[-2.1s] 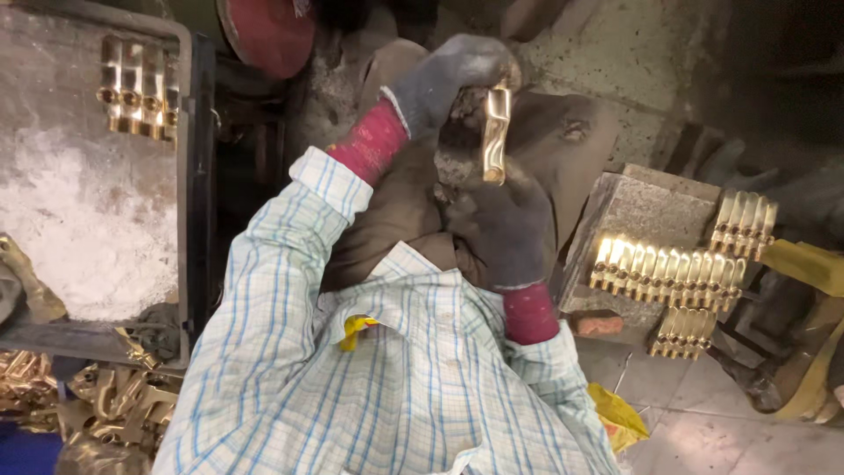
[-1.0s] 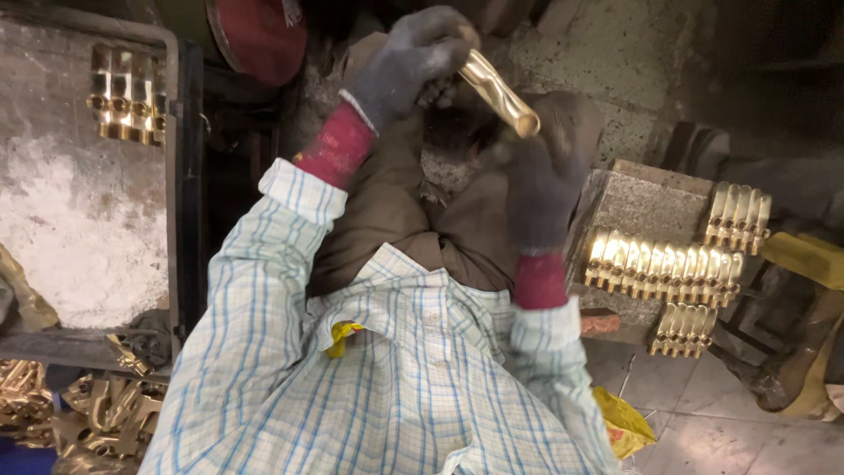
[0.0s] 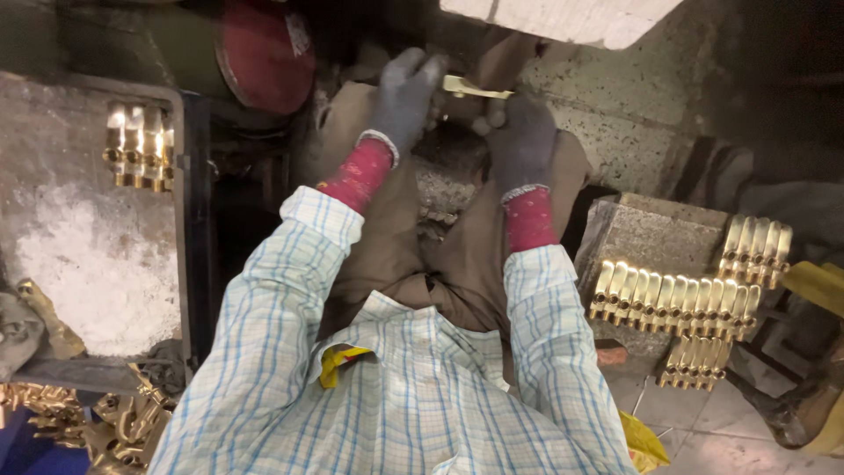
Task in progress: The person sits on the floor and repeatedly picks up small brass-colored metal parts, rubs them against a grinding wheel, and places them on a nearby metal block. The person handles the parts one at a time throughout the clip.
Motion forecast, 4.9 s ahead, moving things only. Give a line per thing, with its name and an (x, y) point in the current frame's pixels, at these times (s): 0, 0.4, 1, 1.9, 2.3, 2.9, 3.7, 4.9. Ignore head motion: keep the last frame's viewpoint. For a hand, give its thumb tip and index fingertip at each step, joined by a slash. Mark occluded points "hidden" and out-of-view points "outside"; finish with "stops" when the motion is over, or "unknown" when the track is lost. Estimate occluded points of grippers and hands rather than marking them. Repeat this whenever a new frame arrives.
brass faucet spout: (472, 90) (470, 90) (467, 100) (501, 189) (483, 196) (488, 120) (486, 101) (486, 185)
left hand: (442, 59)/(440, 78) (433, 59)/(432, 80) (425, 88)/(427, 100) (391, 145)/(394, 128) (435, 144)/(454, 134) (473, 82)/(490, 93) (470, 73)/(483, 78) (502, 143)/(507, 147)
right hand: (484, 122)/(500, 115) (484, 122)/(493, 105) (451, 147)/(475, 125) (552, 212)/(488, 171) (461, 221)/(462, 178) (470, 144)/(469, 142) (478, 92)/(475, 98) (451, 244)/(449, 226)

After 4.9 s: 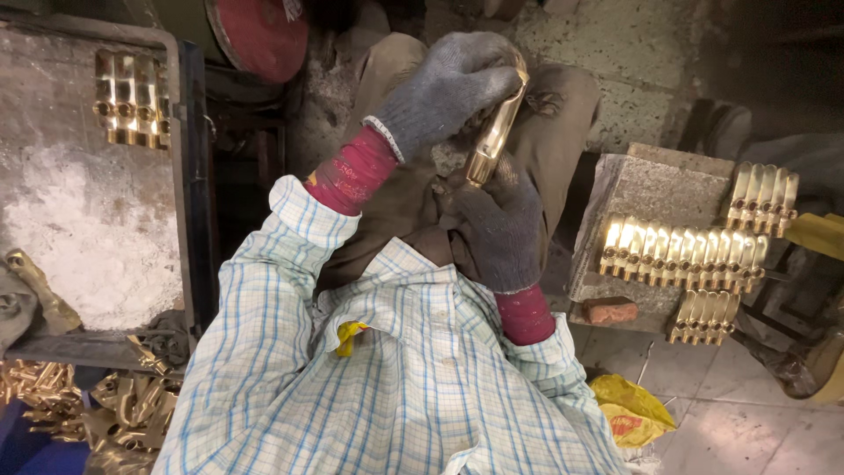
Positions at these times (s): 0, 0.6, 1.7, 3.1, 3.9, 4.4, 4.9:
brass faucet spout: (498, 125) (500, 126) (496, 61) (478, 33) (479, 36) (479, 22) (471, 19)
left hand: (515, 77)/(519, 84) (517, 76)/(516, 81) (478, 35)/(499, 34) (472, 27)/(489, 46) (464, 28)/(474, 33) (466, 21)/(479, 21) (462, 32)/(465, 25)
right hand: (463, 190)/(460, 171) (457, 186)/(457, 168) (494, 110)/(515, 95) (493, 85)/(484, 80) (469, 63)/(458, 61) (475, 59)/(466, 57) (487, 60)/(478, 64)

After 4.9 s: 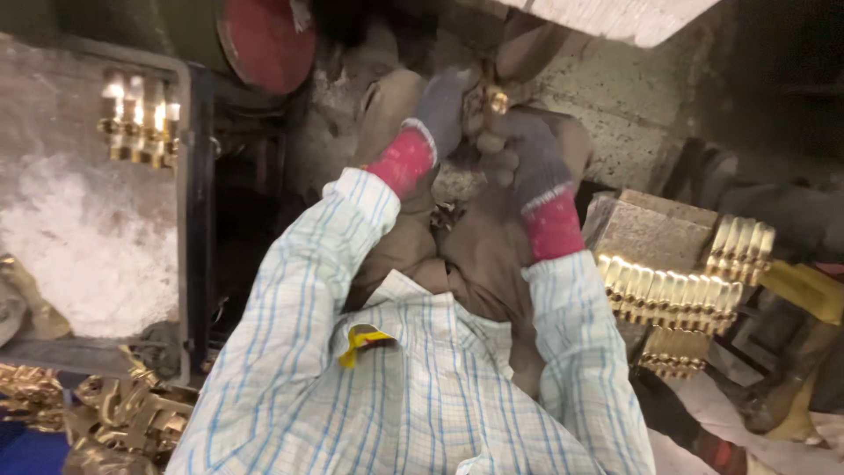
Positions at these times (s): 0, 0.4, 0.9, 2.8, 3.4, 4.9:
brass faucet spout: (494, 96) (490, 122) (499, 88) hidden (101, 96) (101, 96)
reddish-brown polishing compound bar: hidden hidden hidden (632, 332) (618, 319) (630, 346)
left hand: (478, 93)/(481, 86) (442, 84)/(460, 87) (459, 55)/(460, 76) (156, 115)/(143, 100) (364, 122)/(369, 94) (358, 85)/(360, 79)
right hand: (504, 128)/(495, 131) (529, 130)/(517, 133) (535, 77)/(519, 93) (604, 319)/(641, 334) (616, 310)/(624, 305) (609, 326)/(626, 342)

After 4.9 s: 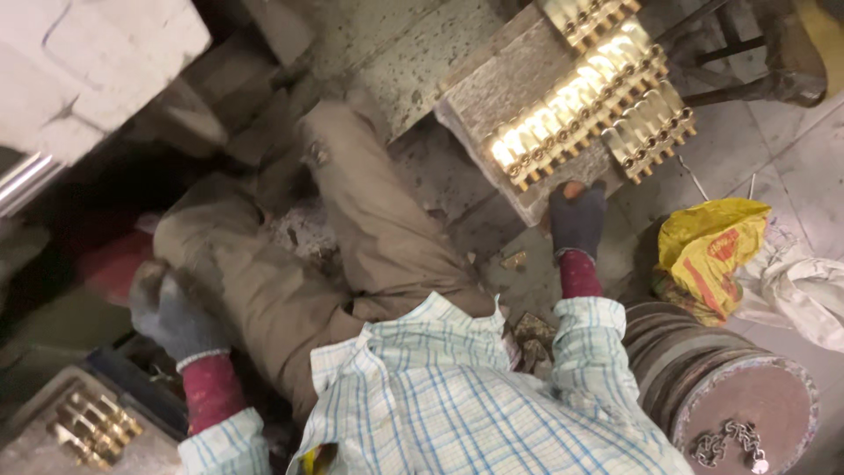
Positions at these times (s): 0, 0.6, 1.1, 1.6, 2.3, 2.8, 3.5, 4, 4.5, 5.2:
brass faucet spout: (561, 20) (559, 29) (546, 44) (282, 162) (233, 145) (228, 151) (280, 183) (285, 201) (253, 133) (266, 127)
reddish-brown polishing compound bar: (572, 191) (541, 202) stops
left hand: (167, 276)/(167, 269) (175, 281)/(163, 274) (175, 266)/(167, 255) (222, 205)/(232, 177) (178, 137)/(200, 136) (164, 167)/(188, 173) (249, 204)/(257, 197) (249, 206)/(258, 197) (236, 160)/(244, 156) (235, 149)/(259, 148)
right hand: (556, 187)/(587, 181) (559, 66)/(581, 43) (551, 69)/(566, 49) (336, 160)/(323, 123) (264, 150)/(256, 152) (256, 130)/(256, 141) (269, 192)/(271, 180) (307, 204)/(288, 197) (259, 119)/(242, 111) (270, 88)/(270, 97)

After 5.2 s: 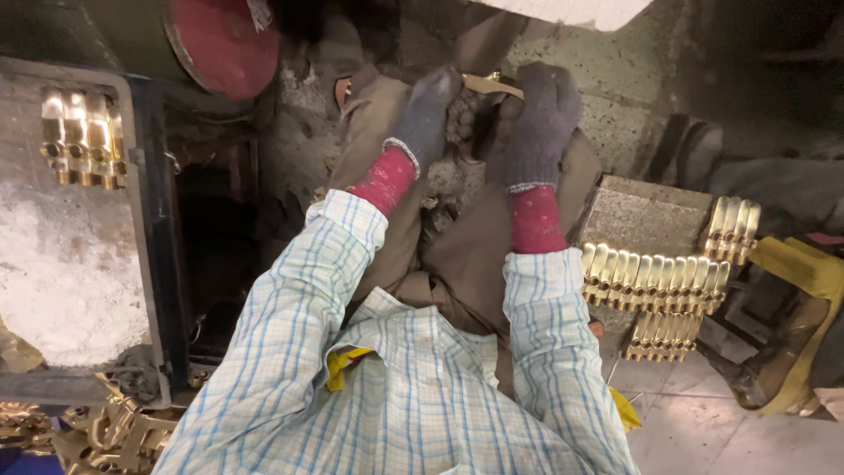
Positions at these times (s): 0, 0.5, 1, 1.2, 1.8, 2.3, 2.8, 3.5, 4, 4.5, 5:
brass faucet spout: (491, 84) (480, 124) (483, 99) (484, 103) (480, 96) (480, 101) (480, 92) (489, 100) (486, 94) (488, 85) (473, 79)
left hand: (450, 70)/(466, 90) (433, 76)/(451, 93) (461, 64)/(482, 83) (458, 69)/(480, 83) (451, 65)/(473, 73) (443, 63)/(457, 73) (453, 64)/(468, 80) (458, 57)/(469, 79) (461, 52)/(479, 66) (469, 53)/(486, 72) (462, 56)/(470, 75)
right hand: (540, 71)/(530, 76) (495, 146)/(495, 123) (476, 104)/(472, 110) (469, 101)/(470, 110) (468, 98)/(473, 106) (489, 144)/(501, 123) (480, 128)/(485, 98) (485, 115)/(489, 92) (487, 120)/(496, 107) (512, 116)/(497, 107) (495, 107)/(488, 103)

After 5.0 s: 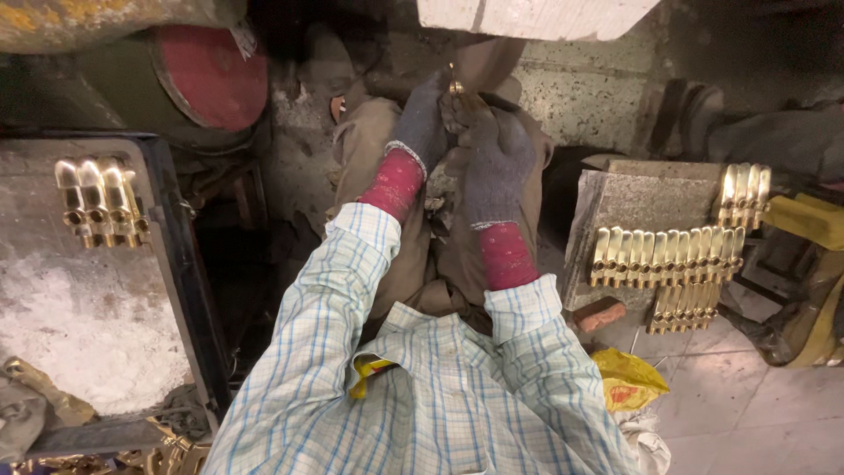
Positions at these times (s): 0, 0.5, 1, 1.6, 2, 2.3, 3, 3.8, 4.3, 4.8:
brass faucet spout: (458, 90) (447, 96) (464, 98) (448, 82) (466, 79) (457, 78) (431, 77) (441, 113) (476, 183) (464, 104)
left hand: (444, 67)/(454, 84) (400, 73)/(417, 65) (406, 82)/(431, 75) (404, 62)/(419, 91) (424, 78)/(433, 63) (423, 69)/(431, 60) (401, 55)/(405, 83) (402, 130)/(407, 111) (438, 141)/(450, 116) (443, 63)/(462, 77)
right hand: (482, 117)/(475, 113) (503, 123)/(479, 126) (504, 100)/(499, 72) (496, 63)/(489, 61) (479, 94)/(477, 81) (461, 92)/(468, 77) (460, 95)/(466, 75) (430, 137)/(443, 112) (464, 199)/(444, 171) (457, 137)/(455, 141)

